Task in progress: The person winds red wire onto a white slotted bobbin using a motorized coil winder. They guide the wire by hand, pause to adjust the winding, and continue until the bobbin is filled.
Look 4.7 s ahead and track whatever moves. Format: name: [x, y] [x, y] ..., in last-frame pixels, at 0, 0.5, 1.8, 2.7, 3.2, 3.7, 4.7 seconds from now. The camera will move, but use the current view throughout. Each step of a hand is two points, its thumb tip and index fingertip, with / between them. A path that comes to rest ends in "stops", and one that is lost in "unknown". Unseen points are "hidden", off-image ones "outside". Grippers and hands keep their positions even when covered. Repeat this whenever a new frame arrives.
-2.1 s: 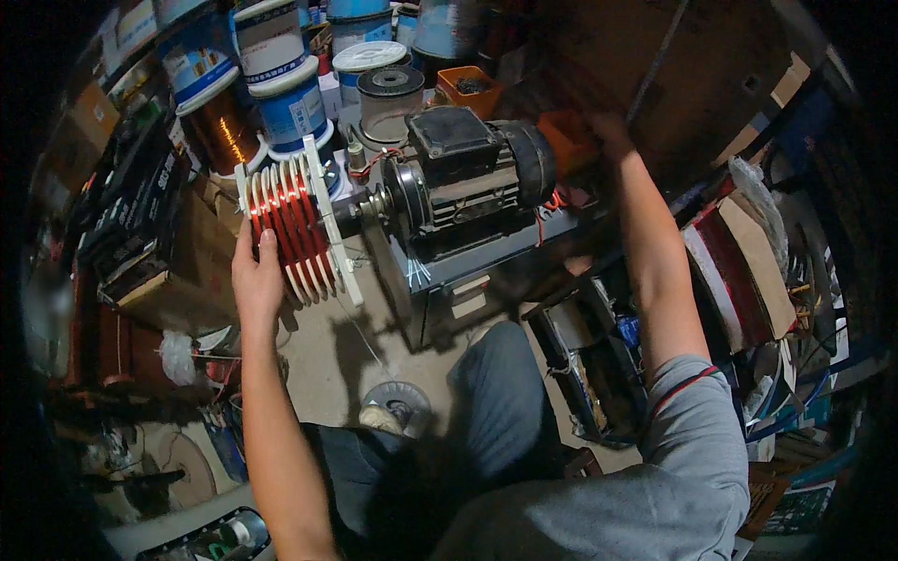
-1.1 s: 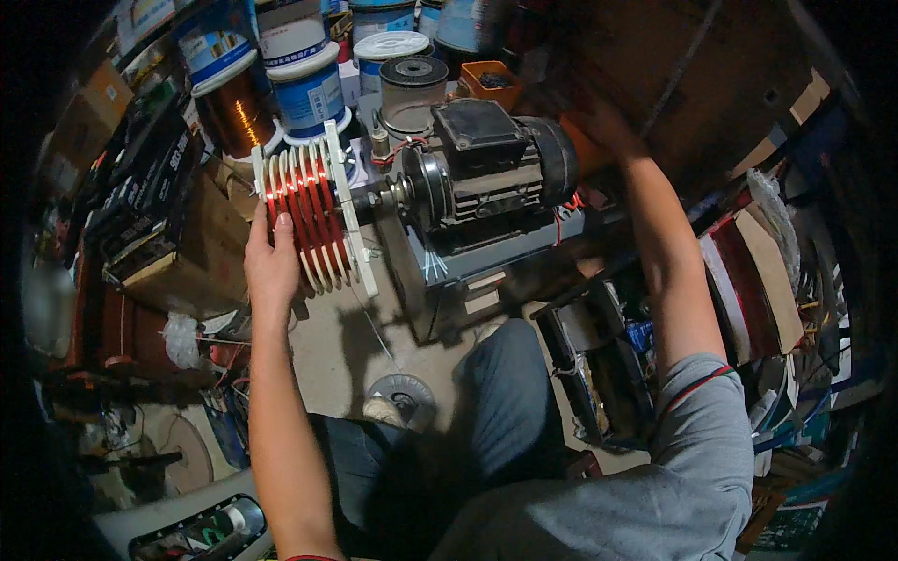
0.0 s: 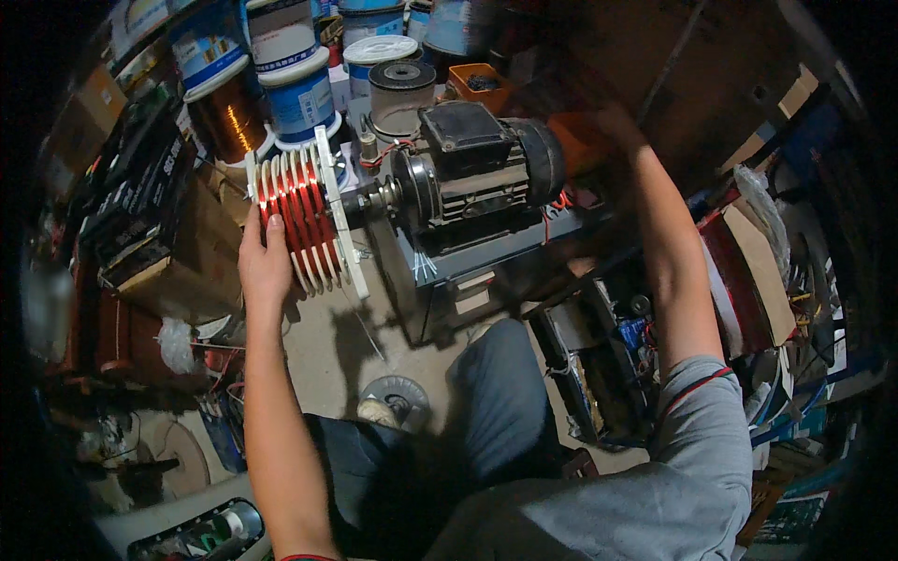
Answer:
left hand: [275, 214]/[260, 199] [275, 215]/[261, 199] [274, 216]/[258, 204] [285, 218]/[264, 200] [279, 225]/[281, 213] [290, 217]/[301, 209] [274, 204]/[276, 200]
right hand: [582, 115]/[580, 94] [578, 129]/[579, 126] [570, 112]/[570, 94] [523, 141]/[520, 149] [301, 213]/[305, 220] [296, 202]/[304, 214] [287, 203]/[293, 195]

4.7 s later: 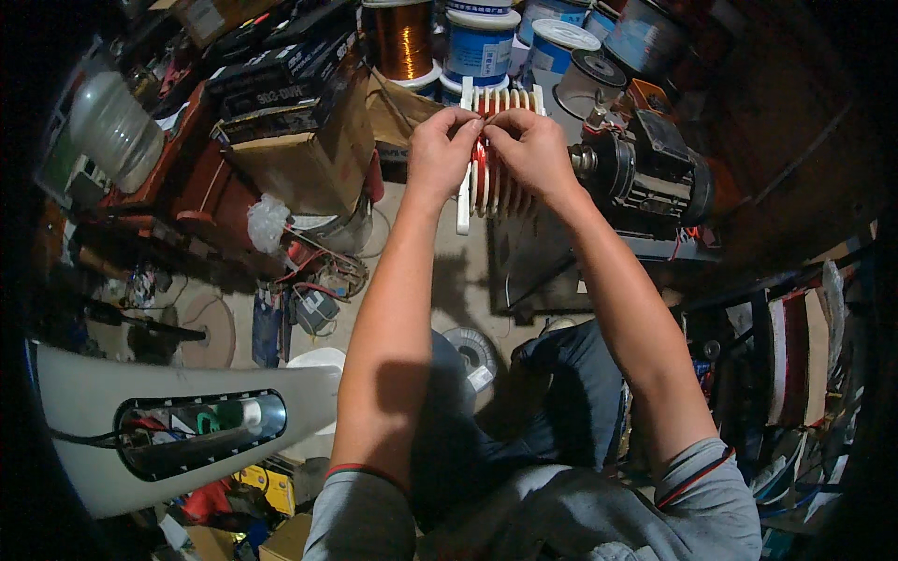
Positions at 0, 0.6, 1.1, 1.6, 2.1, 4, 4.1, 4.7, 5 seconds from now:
left hand: [478, 123]/[476, 121] [485, 128]/[479, 121] [473, 128]/[471, 125] [447, 110]/[459, 112] [449, 121]/[470, 138] [456, 118]/[478, 142] [455, 119]/[479, 140] [459, 122]/[454, 129] [478, 125]/[457, 120]
right hand: [492, 128]/[495, 124] [495, 128]/[493, 120] [508, 137]/[515, 132] [509, 144]/[503, 125] [486, 140]/[499, 131] [501, 138]/[499, 130] [498, 138]/[494, 128] [676, 19]/[674, 17] [732, 184]/[735, 180]

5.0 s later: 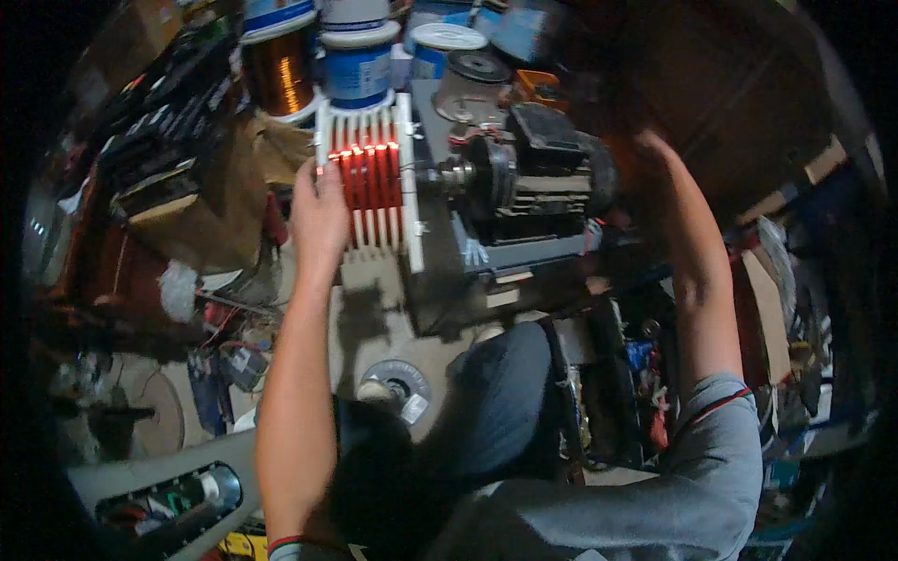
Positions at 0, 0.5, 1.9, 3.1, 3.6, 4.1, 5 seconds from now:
white slotted bobbin wound with red wire: [369, 178] [351, 193] stops
left hand: [323, 167]/[307, 164] [308, 175]/[299, 177] [320, 181]/[336, 186] [327, 169]/[353, 187] [335, 168]/[354, 181] [333, 170]/[351, 181] [324, 173]/[340, 183]
right hand: [626, 155]/[629, 150] [613, 164]/[611, 152] [448, 178]/[444, 173] [360, 172]/[374, 174] [347, 185]/[367, 185] [364, 173]/[376, 162] [346, 192]/[346, 178]

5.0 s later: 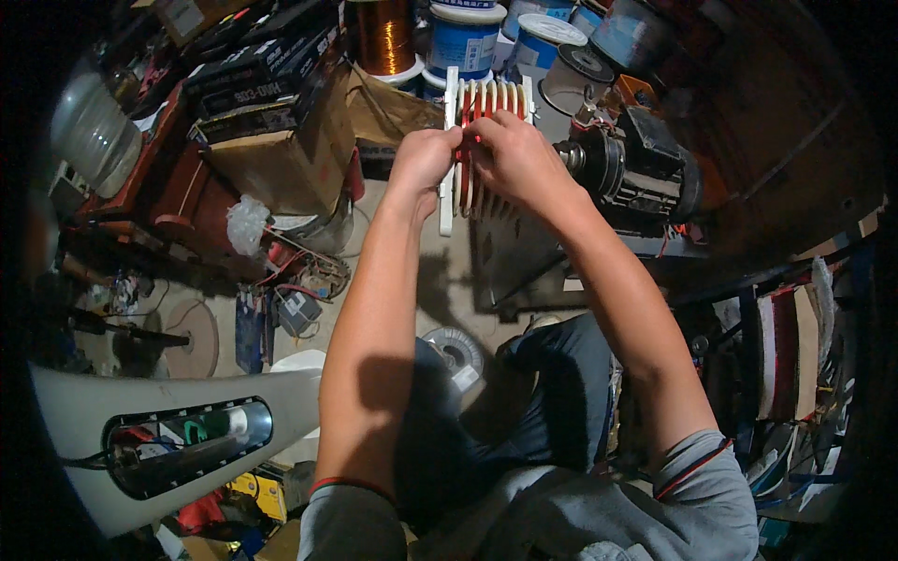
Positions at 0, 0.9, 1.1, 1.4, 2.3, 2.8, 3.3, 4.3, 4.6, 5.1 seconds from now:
left hand: [459, 127]/[470, 141] [469, 139]/[465, 132] [469, 135]/[462, 128] [470, 134]/[463, 130] [471, 135]/[462, 131] [469, 134]/[461, 131] [463, 119]/[457, 116] [476, 130]/[473, 124] [460, 124]/[456, 120] [443, 102]/[448, 106]
right hand: [481, 149]/[483, 136] [498, 139]/[496, 130] [500, 138]/[493, 129] [502, 144]/[494, 134] [501, 138]/[499, 125] [511, 142]/[504, 127] [491, 122]/[489, 112] [494, 127]/[495, 115] [503, 148]/[514, 139] [512, 150]/[506, 131]

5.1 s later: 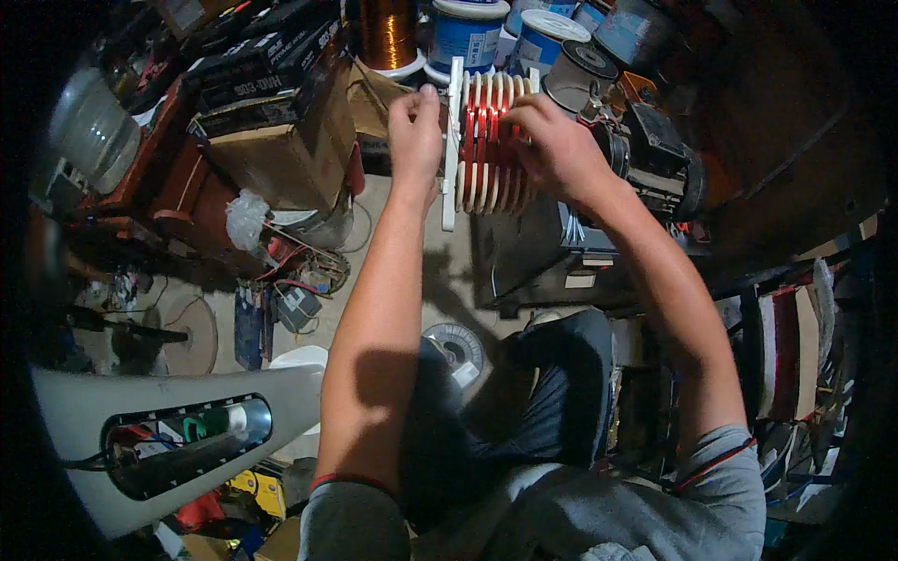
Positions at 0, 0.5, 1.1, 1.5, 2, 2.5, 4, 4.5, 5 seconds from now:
left hand: [445, 96]/[450, 99] [451, 110]/[461, 125] [449, 107]/[462, 128] [455, 105]/[463, 128] [453, 105]/[458, 125] [451, 108]/[454, 127] [468, 124]/[428, 122] [465, 124]/[430, 116] [456, 125]/[425, 117]
right hand: [515, 144]/[509, 125] [494, 140]/[501, 131] [497, 137]/[498, 127] [507, 134]/[492, 117] [500, 135]/[494, 119] [488, 135]/[499, 121] [712, 172]/[715, 170] [707, 171]/[708, 163] [714, 175]/[713, 158]

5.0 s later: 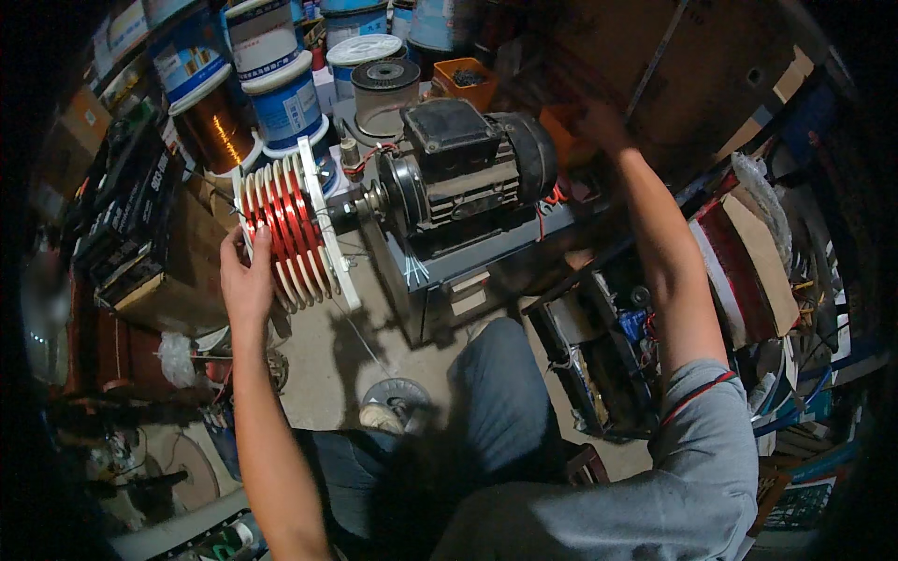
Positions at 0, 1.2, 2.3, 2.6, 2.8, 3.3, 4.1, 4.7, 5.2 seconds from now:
left hand: [260, 230]/[242, 229] [265, 228]/[242, 227] [277, 240]/[281, 237] [279, 239]/[285, 240] [281, 242]/[286, 243] [269, 236]/[279, 233] [267, 226]/[285, 230] [260, 219]/[284, 221] [259, 216]/[279, 212]
right hand: [578, 120]/[571, 103] [587, 114]/[591, 110] [304, 256]/[309, 242] [300, 247]/[304, 238] [305, 263]/[312, 254] [308, 267]/[315, 260] [312, 242]/[326, 237] [301, 222]/[307, 207] [298, 223]/[309, 209]

